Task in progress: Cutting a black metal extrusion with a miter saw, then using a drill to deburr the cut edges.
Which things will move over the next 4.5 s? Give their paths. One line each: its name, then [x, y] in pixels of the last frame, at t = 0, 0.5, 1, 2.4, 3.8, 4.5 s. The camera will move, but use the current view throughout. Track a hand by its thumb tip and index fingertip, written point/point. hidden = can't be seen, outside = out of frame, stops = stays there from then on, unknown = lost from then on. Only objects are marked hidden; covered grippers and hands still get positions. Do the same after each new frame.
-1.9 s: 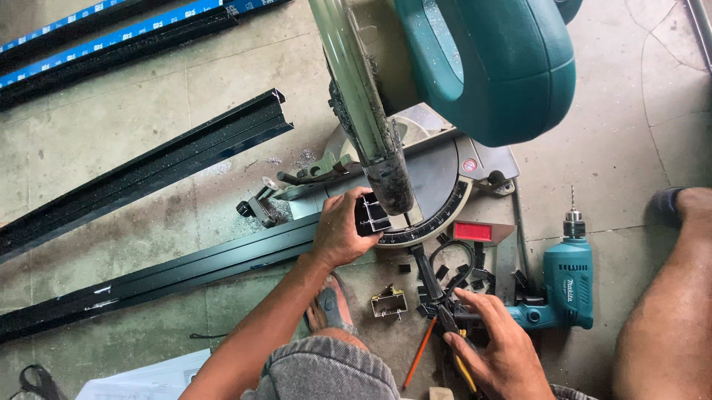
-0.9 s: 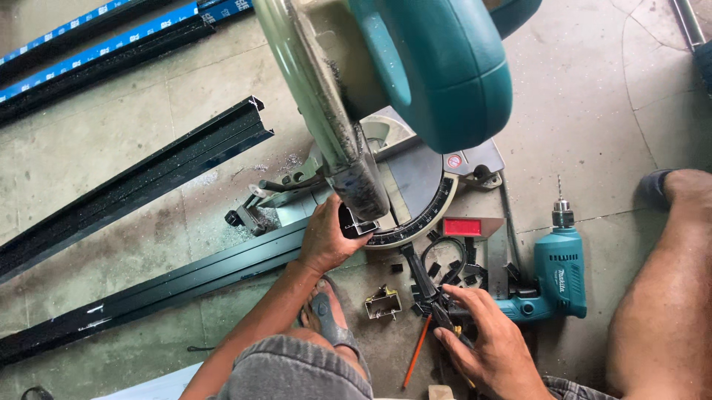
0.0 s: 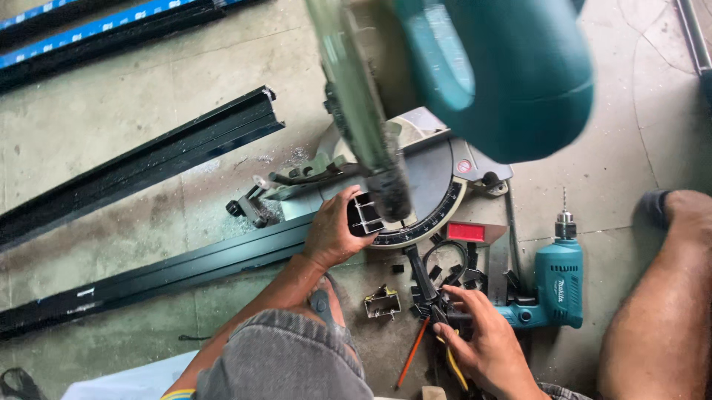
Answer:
long black metal extrusion with white marks: [191, 268] [165, 278] [141, 289] [132, 276] stops
Makita miter saw with teal handle: [406, 117] [406, 117] [406, 117] [301, 171] [333, 191] [336, 190]
left hand: [375, 240]/[359, 193] [378, 245]/[361, 197] [342, 286]/[341, 291] [296, 248]/[266, 207] [299, 241]/[268, 209] [299, 240]/[268, 210]
right hand: [439, 333]/[445, 295] [556, 352]/[577, 314] [612, 259]/[618, 238] [433, 205]/[472, 53] [449, 248]/[503, 167] [452, 249]/[503, 173]

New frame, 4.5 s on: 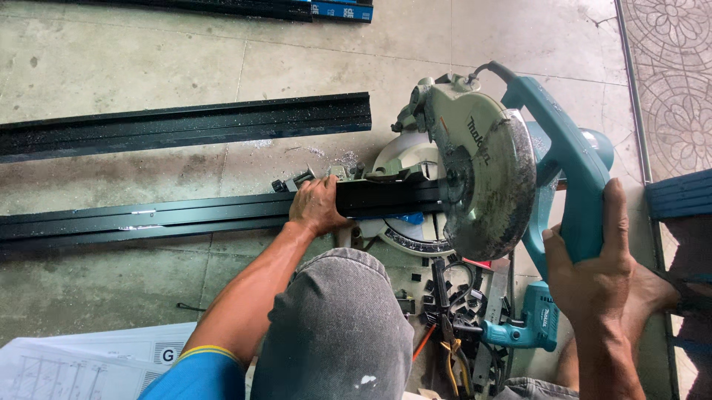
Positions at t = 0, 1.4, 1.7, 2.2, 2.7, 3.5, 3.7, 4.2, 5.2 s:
Makita miter saw with teal handle: [492, 176] [493, 180] [493, 179] [492, 180] [491, 180] [490, 180] [490, 180] [490, 180] [500, 151]
right hand: [554, 240]/[620, 189] [550, 242]/[616, 197] [548, 243]/[614, 200] [545, 243]/[611, 204] [546, 245]/[608, 206] [546, 246]/[609, 208] [545, 246]/[609, 207] [546, 246]/[609, 208] [583, 186]/[674, 88]

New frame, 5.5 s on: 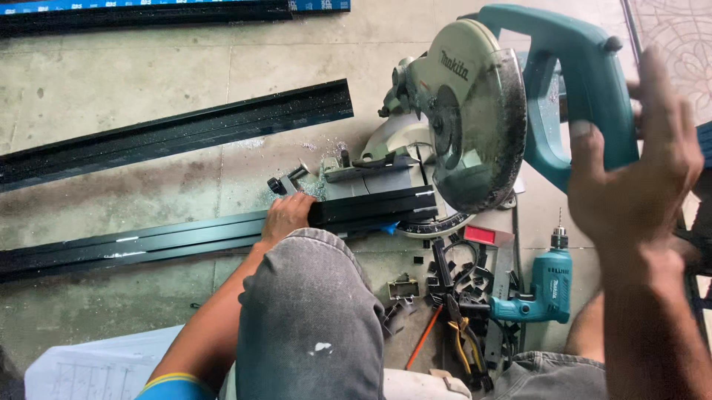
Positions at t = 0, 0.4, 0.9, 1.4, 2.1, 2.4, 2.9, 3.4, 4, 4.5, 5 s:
long black metal extrusion with white marks: [217, 236] [219, 238] [221, 234] [223, 233] [254, 219] [260, 217] [246, 218] [258, 219] [285, 218] [295, 217] [278, 217]
Makita miter saw with teal handle: [478, 122] [479, 105] stops
left hand: [322, 225]/[315, 206] [312, 228]/[312, 211] [321, 236]/[315, 209] [377, 254]/[370, 199] [431, 234]/[420, 189] [429, 232]/[419, 184] [426, 228]/[420, 181] [434, 233]/[420, 182] [432, 232]/[417, 196] [437, 229]/[419, 198] [434, 230]/[423, 187]
right hand: [591, 130]/[657, 56] [563, 195]/[654, 157] [394, 345]/[400, 286] [433, 272]/[445, 228] [437, 230]/[426, 185] [438, 226]/[428, 180] [438, 230]/[428, 182] [442, 245]/[455, 208] [448, 247]/[467, 203] [456, 243]/[475, 202] [449, 246]/[466, 208]

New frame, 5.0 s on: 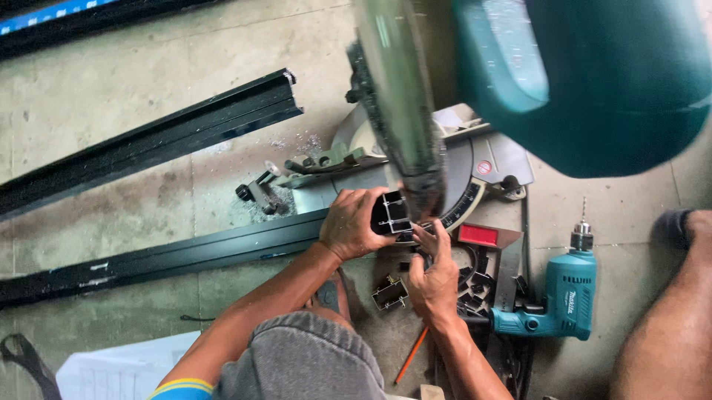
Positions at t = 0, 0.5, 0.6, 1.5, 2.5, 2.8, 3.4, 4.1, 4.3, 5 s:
long black metal extrusion with white marks: [206, 252] [181, 257] [175, 260] [185, 237] [172, 240] stops
Makita miter saw with teal handle: [428, 106] [428, 106] [428, 106] [428, 106] [430, 144] [428, 148] [434, 149] stops
left hand: [403, 246]/[386, 195] [402, 247]/[386, 196] [393, 244]/[381, 196] [295, 241]/[271, 190] [298, 231]/[280, 195] [307, 232]/[278, 197] stops
right hand: [420, 265]/[438, 220] [398, 245]/[402, 184] [402, 246]/[388, 182] [490, 69]/outside [472, 250]/[557, 146] [469, 256]/[544, 167] [478, 252]/[557, 173] [475, 255]/[553, 181] [477, 253]/[557, 179] [474, 254]/[546, 189]

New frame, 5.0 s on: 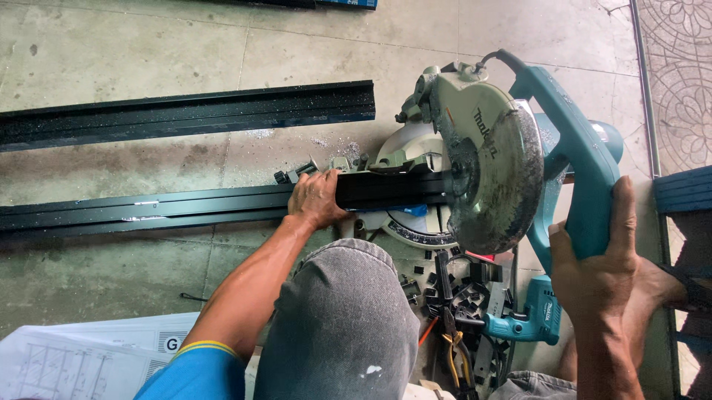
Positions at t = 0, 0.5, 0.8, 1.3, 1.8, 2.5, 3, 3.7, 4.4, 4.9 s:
long black metal extrusion with white marks: [230, 204] [230, 205] [228, 205] [224, 206] [223, 205] [223, 205] [224, 205] [242, 204] [248, 222] [262, 216]
Makita miter saw with teal handle: [501, 169] [498, 169] [499, 171] [498, 172] [498, 172] [499, 173] [499, 172] [512, 139] [494, 123] [494, 123]
left hand: [356, 219]/[339, 186] [357, 220]/[338, 188] [355, 220]/[338, 186] [357, 221]/[338, 184] [356, 221]/[338, 183] [357, 222]/[338, 185] [356, 222]/[338, 184] [357, 226]/[340, 178] [354, 254]/[341, 202] [435, 254]/[434, 196]
right hand: [560, 232]/[630, 188] [557, 235]/[626, 193] [557, 235]/[625, 194] [554, 238]/[619, 199] [553, 239]/[619, 200] [552, 238]/[618, 200] [552, 239]/[618, 200] [611, 167]/outside [480, 278]/[508, 257] [458, 250]/[467, 209]

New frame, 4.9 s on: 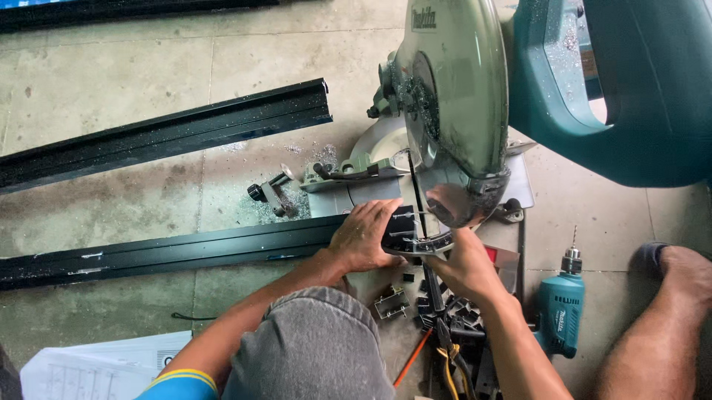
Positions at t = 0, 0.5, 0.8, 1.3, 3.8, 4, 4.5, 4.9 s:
long black metal extrusion with white marks: [206, 249] [216, 240] [218, 240] [239, 239] [191, 248] [177, 251] [173, 248] [171, 252]
teal electric drill: [561, 313] [561, 313] [561, 313] [561, 313] outside outside [523, 309] [393, 209]
left hand: [407, 271]/[404, 205] [401, 249]/[401, 197] [406, 251]/[399, 200] [404, 250]/[400, 207] [375, 255]/[371, 209] [374, 257]/[367, 206] [374, 257]/[366, 210] [373, 260]/[365, 214]
right hand: [429, 268]/[440, 218] [414, 247]/[404, 199] [416, 256]/[420, 222] [422, 267]/[449, 236] [638, 258]/[702, 272] [669, 267]/outside [448, 343]/[483, 276] [320, 230]/[361, 215]

